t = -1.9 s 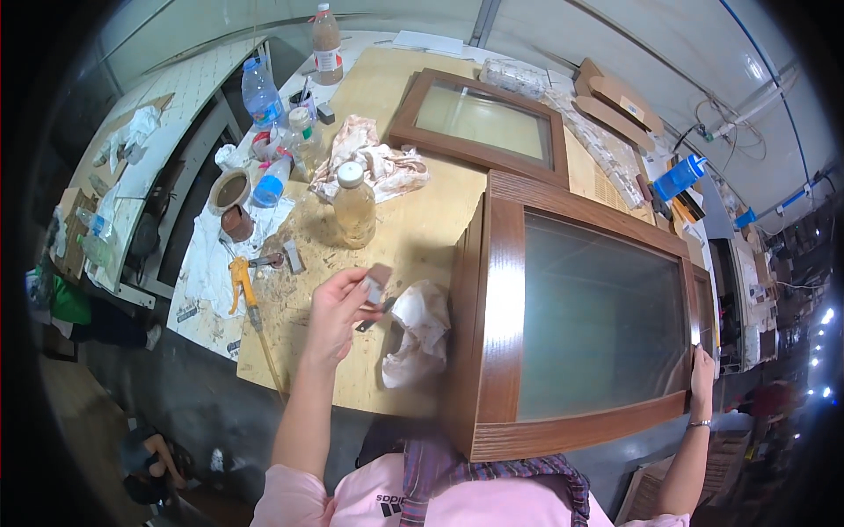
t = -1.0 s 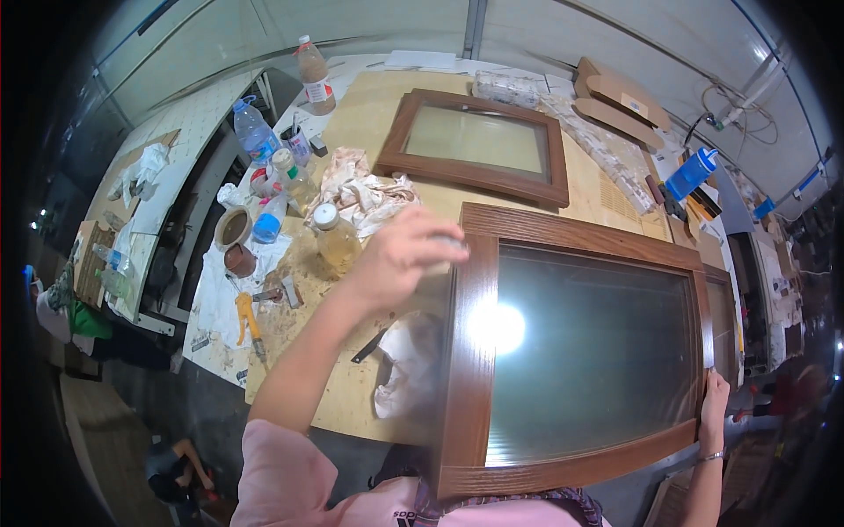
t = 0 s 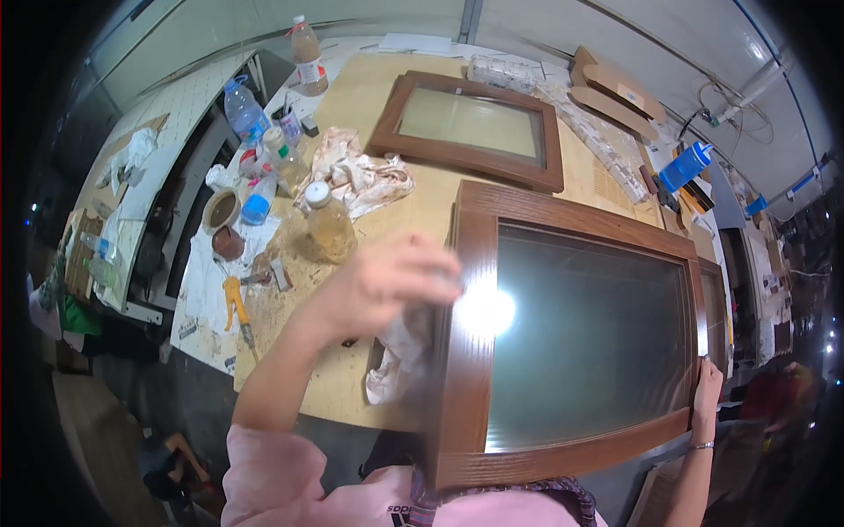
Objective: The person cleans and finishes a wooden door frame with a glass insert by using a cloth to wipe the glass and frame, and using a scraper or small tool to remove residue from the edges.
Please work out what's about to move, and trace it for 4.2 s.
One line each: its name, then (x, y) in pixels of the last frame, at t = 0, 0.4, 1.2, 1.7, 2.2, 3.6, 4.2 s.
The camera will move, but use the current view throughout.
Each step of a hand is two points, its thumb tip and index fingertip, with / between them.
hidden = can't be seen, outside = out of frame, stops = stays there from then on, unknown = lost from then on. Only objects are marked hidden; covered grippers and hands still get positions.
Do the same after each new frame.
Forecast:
small gray and brown applicator pad: hidden hidden hidden (488, 489) outside (629, 392) (626, 397)
white wiping cloth: (396, 365) (396, 365) (396, 365) (396, 365) (396, 365) (549, 472) (481, 245)
left hand: (417, 291)/(456, 296) (403, 415)/(439, 433) (409, 483)/(432, 485) (470, 498)/(501, 488) outside/(532, 502) (505, 467)/(533, 456) (455, 238)/(465, 209)
right hand: (707, 356)/(697, 373) (707, 354)/(698, 372) (711, 340)/(703, 355) (699, 334)/(690, 349) (632, 446)/(637, 417) (614, 405)/(619, 382) (609, 414)/(616, 391)

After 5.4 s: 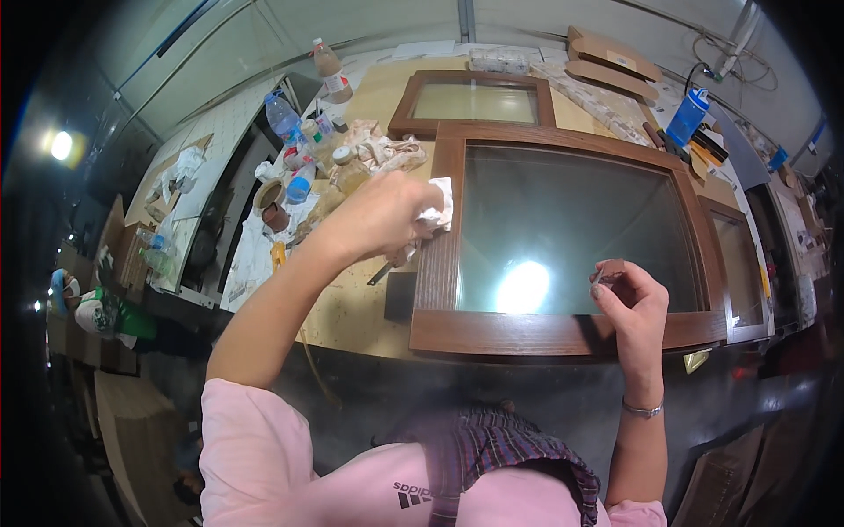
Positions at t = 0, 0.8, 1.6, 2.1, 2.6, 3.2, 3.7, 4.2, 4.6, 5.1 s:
small gray and brown applicator pad: (608, 273) (607, 273) (607, 274) (605, 276) (682, 369) (660, 378) (686, 364) (713, 360) (714, 358) (715, 343)
white wiping cloth: (433, 211) (429, 214) (442, 181) (461, 171) (515, 189) (513, 270) (515, 288) (520, 291) (520, 286) (560, 288)
left hand: (424, 239)/(429, 209) (424, 240)/(435, 203) (453, 195)/(440, 170) (455, 186)/(452, 172) (506, 198)/(506, 185) (548, 364)/(587, 318) (546, 365)/(587, 323) (547, 365)/(588, 323) (543, 368)/(586, 324) (537, 368)/(580, 323)
right hand: (597, 287)/(599, 277) (596, 288)/(600, 276) (593, 290)/(597, 277) (592, 283)/(594, 267) (668, 382)/(693, 354) (649, 389)/(669, 366) (683, 377)/(694, 357) (710, 373)/(719, 356) (715, 375)/(721, 353) (689, 377)/(693, 354)

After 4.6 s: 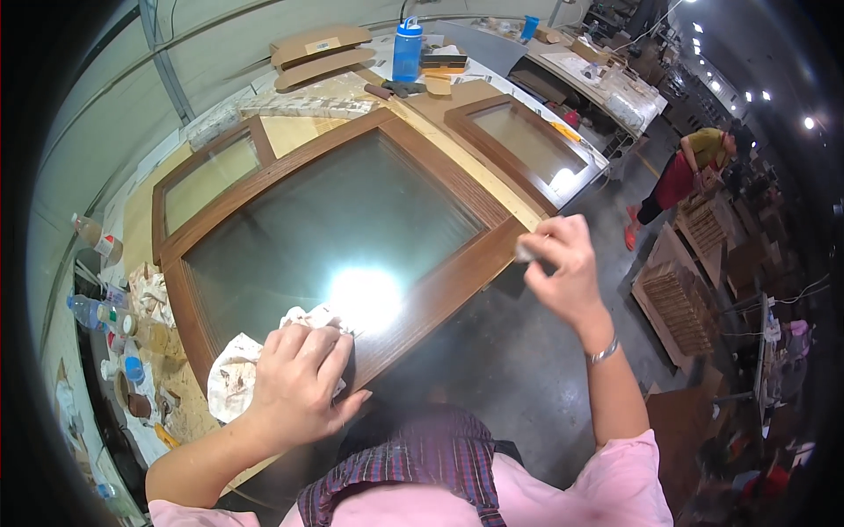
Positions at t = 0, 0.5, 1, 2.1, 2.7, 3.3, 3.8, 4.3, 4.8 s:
small gray and brown applicator pad: (525, 250) (516, 235) (507, 221) (401, 120) (432, 154) (159, 450) hidden hidden hidden
white wiping cloth: (245, 369) (282, 343) (281, 363) (281, 365) (290, 294) stops
left hand: (355, 394)/(346, 339) (352, 397)/(345, 340) (321, 365)/(322, 359) (329, 365)/(320, 358) (340, 291)/(308, 256) (159, 452)/(154, 421) (133, 407)/(129, 406) (142, 403)/(141, 400) (139, 403)/(138, 401)
right hand: (540, 262)/(527, 241) (511, 285)/(493, 268) (520, 221)/(503, 211) (408, 127)/(390, 120) (456, 146)/(411, 142) (164, 461)/(142, 455) (222, 379)/(209, 369) (221, 372)/(214, 370) (219, 367)/(214, 369)

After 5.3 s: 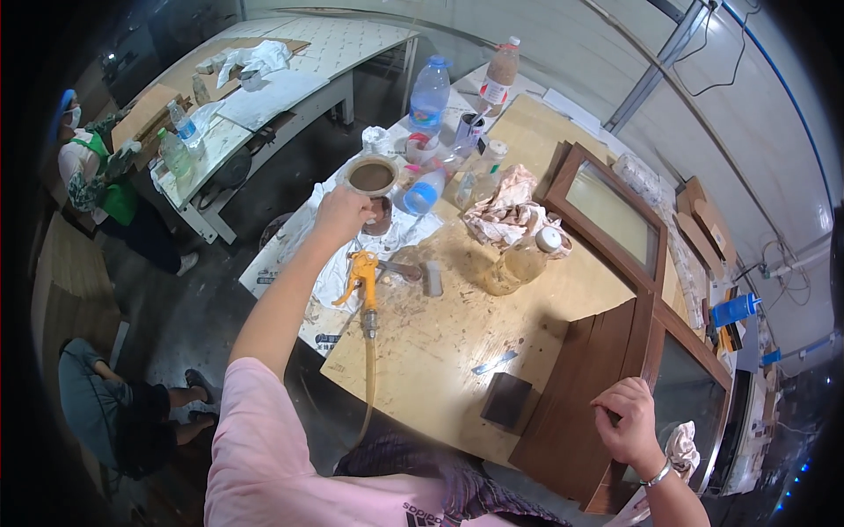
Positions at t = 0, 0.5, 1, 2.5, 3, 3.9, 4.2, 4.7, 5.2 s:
small gray and brown applicator pad: (371, 211) (369, 221) (362, 217) (369, 229) (367, 225) (373, 224) (372, 240) (652, 400) (736, 468)
white wiping cloth: (682, 451) (682, 451) (682, 451) (682, 451) (682, 451) (682, 451) (682, 451) (682, 451) (671, 472)
left hand: (371, 217)/(366, 212) (361, 226)/(355, 223) (359, 222)/(355, 215) (389, 232)/(386, 229) (370, 234)/(363, 222) (372, 233)/(372, 222) (370, 245)/(371, 237) (651, 375)/(652, 390) (680, 478)/(689, 462)
right hand: (600, 410)/(598, 407) (601, 408)/(599, 407) (601, 409)/(600, 406) (630, 466)/(644, 444) (633, 465)/(647, 438) (634, 465)/(647, 440) (630, 466)/(649, 440) (659, 447)/(668, 408) (726, 487)/(739, 456)

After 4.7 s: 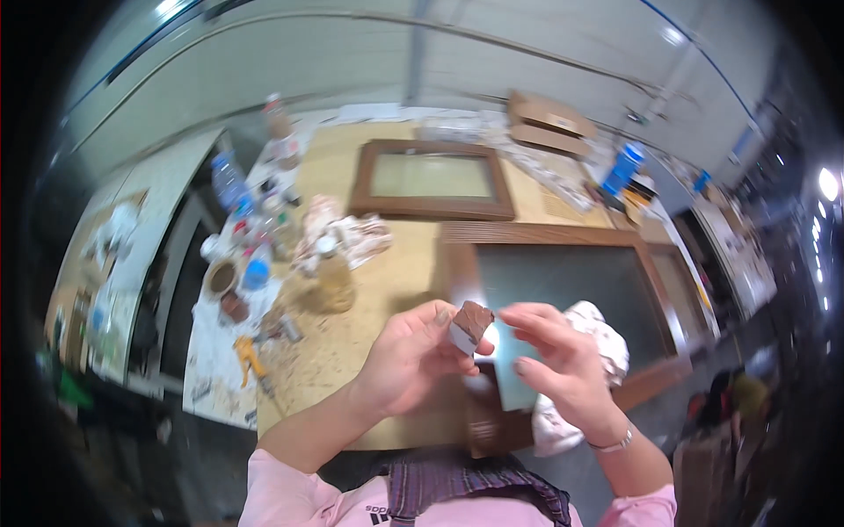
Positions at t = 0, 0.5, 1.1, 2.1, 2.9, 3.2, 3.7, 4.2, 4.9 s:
small gray and brown applicator pad: (470, 327) (693, 323) (660, 255) (643, 241) (652, 262) (668, 295) (676, 343) (704, 382) (673, 376)
white wiping cloth: (589, 362) (600, 375) (564, 379) (566, 377) (572, 377) (571, 377) (572, 376) (576, 379) (650, 284)
left hand: (438, 306)/(471, 316) (608, 377)/(610, 355) (575, 383)/(581, 349) (582, 383)/(578, 352) (587, 380)/(580, 350) (588, 379)/(580, 349) (583, 373)/(586, 341) (585, 361)/(598, 335) (653, 280)/(665, 273)
right hand: (517, 367)/(504, 324) (696, 349)/(688, 309) (663, 262)/(657, 249) (645, 246)/(641, 239) (654, 265)/(650, 257) (670, 299)/(665, 291) (679, 348)/(676, 339) (705, 392)/(705, 375) (672, 384)/(671, 363)

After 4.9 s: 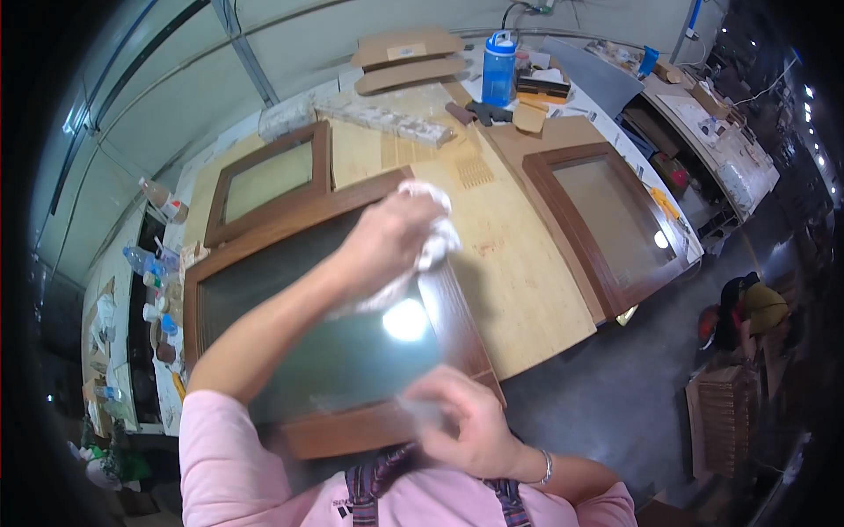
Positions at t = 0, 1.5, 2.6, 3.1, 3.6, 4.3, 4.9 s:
small gray and brown applicator pad: (422, 412) (309, 382) (289, 392) (302, 391) (309, 385) (323, 384) (330, 382)
white wiping cloth: (422, 237) (407, 245) (502, 240) (409, 182) (401, 160) (404, 190) (426, 175)
left hand: (424, 229)/(445, 210) (325, 401)/(329, 377) (297, 401)/(303, 386) (314, 408)/(315, 388) (322, 408)/(319, 388) (330, 408)/(323, 396) (338, 406)/(329, 389)
right hand: (426, 424)/(408, 392) (383, 346)/(356, 296) (513, 233)/(515, 230) (396, 169)/(397, 160) (393, 162)/(392, 153) (398, 197)/(402, 184) (407, 162)/(421, 159)

